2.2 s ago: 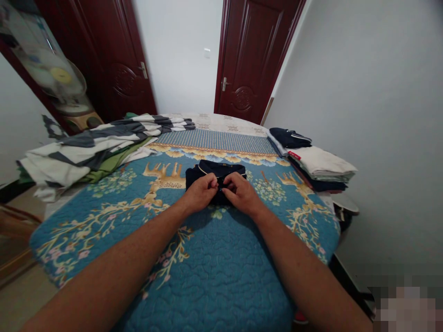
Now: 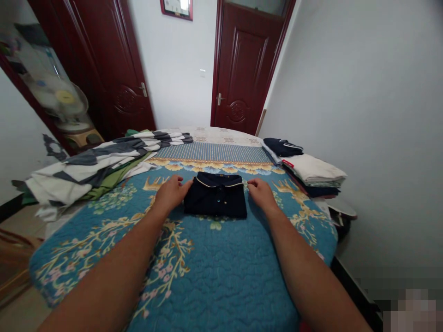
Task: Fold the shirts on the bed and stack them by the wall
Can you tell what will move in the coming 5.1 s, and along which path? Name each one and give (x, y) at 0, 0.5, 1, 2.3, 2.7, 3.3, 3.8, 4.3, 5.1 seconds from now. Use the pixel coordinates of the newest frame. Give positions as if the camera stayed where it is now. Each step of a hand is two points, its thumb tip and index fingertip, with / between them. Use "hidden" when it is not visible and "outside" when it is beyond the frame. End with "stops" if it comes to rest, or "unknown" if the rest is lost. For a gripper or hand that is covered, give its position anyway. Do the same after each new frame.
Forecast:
left hand: (193, 182)/(187, 186) (198, 177)/(197, 178) (196, 182)/(195, 178) (198, 182)/(201, 187) (204, 203)/(207, 197) (202, 194)/(204, 194) (204, 194)/(203, 198) (202, 191)/(202, 193) (200, 196)/(198, 200)

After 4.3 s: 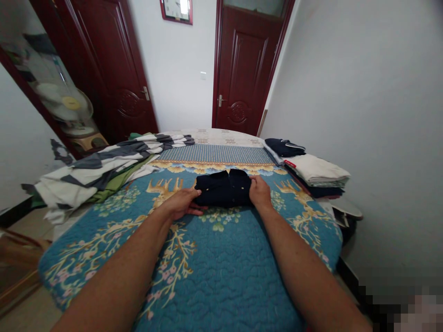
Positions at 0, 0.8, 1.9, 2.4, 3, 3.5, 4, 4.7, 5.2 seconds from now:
left hand: (203, 193)/(204, 194) (202, 198)/(200, 202) (195, 187)/(198, 179) (209, 190)/(215, 181) (207, 179)/(213, 172) (213, 188)/(216, 183) (220, 198)/(223, 185) (213, 203)/(213, 190) (228, 196)/(224, 189)
right hand: (253, 181)/(248, 178) (244, 184)/(245, 188) (246, 186)/(247, 175) (245, 185)/(240, 169) (237, 184)/(233, 181) (238, 187)/(232, 187) (243, 178)/(240, 168) (234, 191)/(229, 188) (237, 188)/(232, 188)

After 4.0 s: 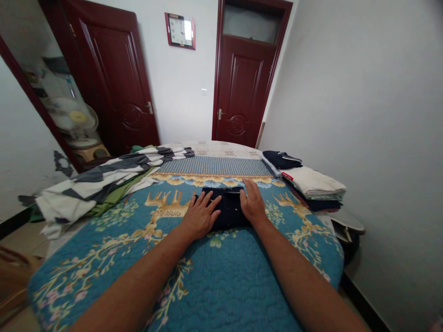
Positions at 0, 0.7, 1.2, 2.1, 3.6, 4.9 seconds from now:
left hand: (219, 212)/(221, 198) (212, 217)/(211, 203) (226, 210)/(222, 203) (219, 214)/(213, 199) (205, 202)/(203, 194) (203, 186)/(200, 180)
right hand: (241, 191)/(238, 181) (232, 204)/(228, 201) (235, 201)/(231, 201) (227, 210)/(226, 198) (239, 202)/(239, 202) (235, 195)/(235, 192)

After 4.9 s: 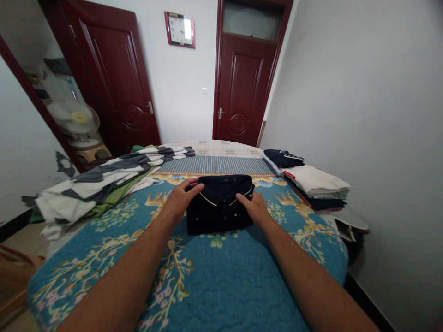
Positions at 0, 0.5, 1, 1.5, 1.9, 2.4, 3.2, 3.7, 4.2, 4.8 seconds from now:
navy polo shirt with white collar trim: (220, 205) (219, 206) (221, 208) (219, 211) (220, 211) (231, 209) (318, 164) (319, 164) (323, 160) (311, 164)
left hand: (204, 185)/(201, 179) (201, 185)/(197, 187) (205, 189)/(202, 190) (201, 188)/(200, 190) (205, 193)/(204, 201) (204, 192)/(200, 193) (205, 199)/(204, 203) stops
right hand: (237, 195)/(237, 192) (237, 195)/(236, 191) (237, 197)/(234, 194) (234, 199)/(232, 198) (235, 199)/(233, 198) (242, 195)/(240, 194) (327, 175)/(329, 179) (326, 172)/(328, 176) (336, 164)/(328, 167) (298, 168)/(302, 168)

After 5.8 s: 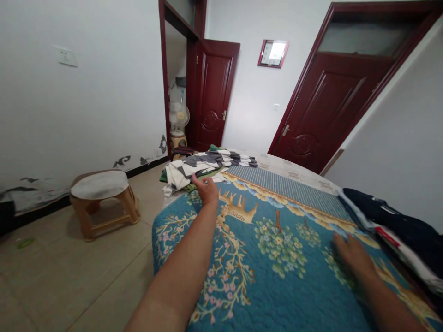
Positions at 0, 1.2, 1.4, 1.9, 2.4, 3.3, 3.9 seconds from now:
gray and white striped shirt: (202, 164) (248, 201) (247, 200) (261, 208) (266, 216) (263, 211) (255, 203)
left hand: (210, 178)/(197, 173) (295, 278)/(299, 276) (292, 255)/(297, 250) (252, 206)/(251, 200) (237, 199)/(234, 191) (294, 274)/(299, 265) (271, 228)/(282, 207)

